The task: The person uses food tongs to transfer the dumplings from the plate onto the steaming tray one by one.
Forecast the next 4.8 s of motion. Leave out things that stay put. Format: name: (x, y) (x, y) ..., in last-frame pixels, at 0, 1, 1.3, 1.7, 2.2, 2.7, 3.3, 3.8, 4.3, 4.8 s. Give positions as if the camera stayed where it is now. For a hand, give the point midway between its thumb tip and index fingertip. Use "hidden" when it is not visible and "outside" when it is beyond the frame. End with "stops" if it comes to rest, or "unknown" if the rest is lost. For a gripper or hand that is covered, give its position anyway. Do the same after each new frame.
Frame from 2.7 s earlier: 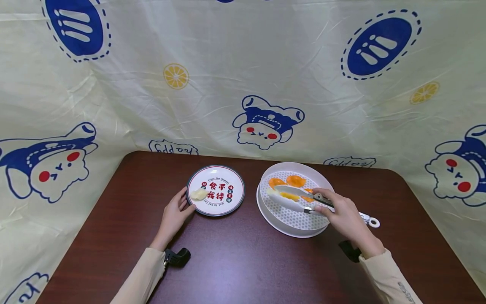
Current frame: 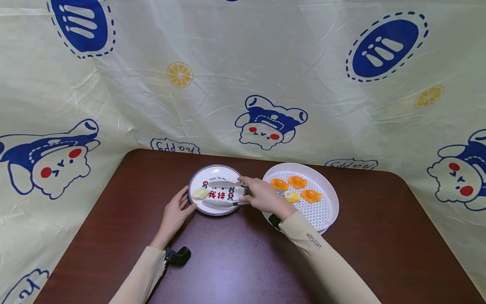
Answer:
white and metal food tongs: (243, 193) (245, 191) (266, 189) (305, 196) (335, 214) (344, 218) (346, 218) (343, 219) (334, 212) (307, 208)
white dumpling: (200, 193) (208, 189) (227, 184) (263, 186) (290, 198) (300, 205) (302, 207) (298, 208) stops
right hand: (247, 188) (250, 185) (271, 184) (308, 191) (340, 207) (348, 212) (350, 211) (348, 212) (341, 206) (315, 203)

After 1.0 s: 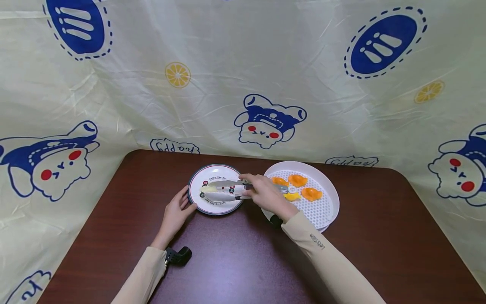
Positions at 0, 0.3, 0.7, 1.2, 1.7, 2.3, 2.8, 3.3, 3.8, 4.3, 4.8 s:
white and metal food tongs: (245, 190) (266, 188) (304, 194) (335, 212) (345, 216) (346, 216) (343, 217) (334, 210) (307, 206) (281, 205) (261, 212)
white dumpling: (208, 189) (227, 183) (263, 185) (290, 197) (300, 204) (302, 205) (298, 206) stops
right hand: (250, 184) (271, 183) (307, 189) (340, 205) (349, 209) (350, 209) (349, 210) (341, 204) (315, 201) (289, 200) (270, 207)

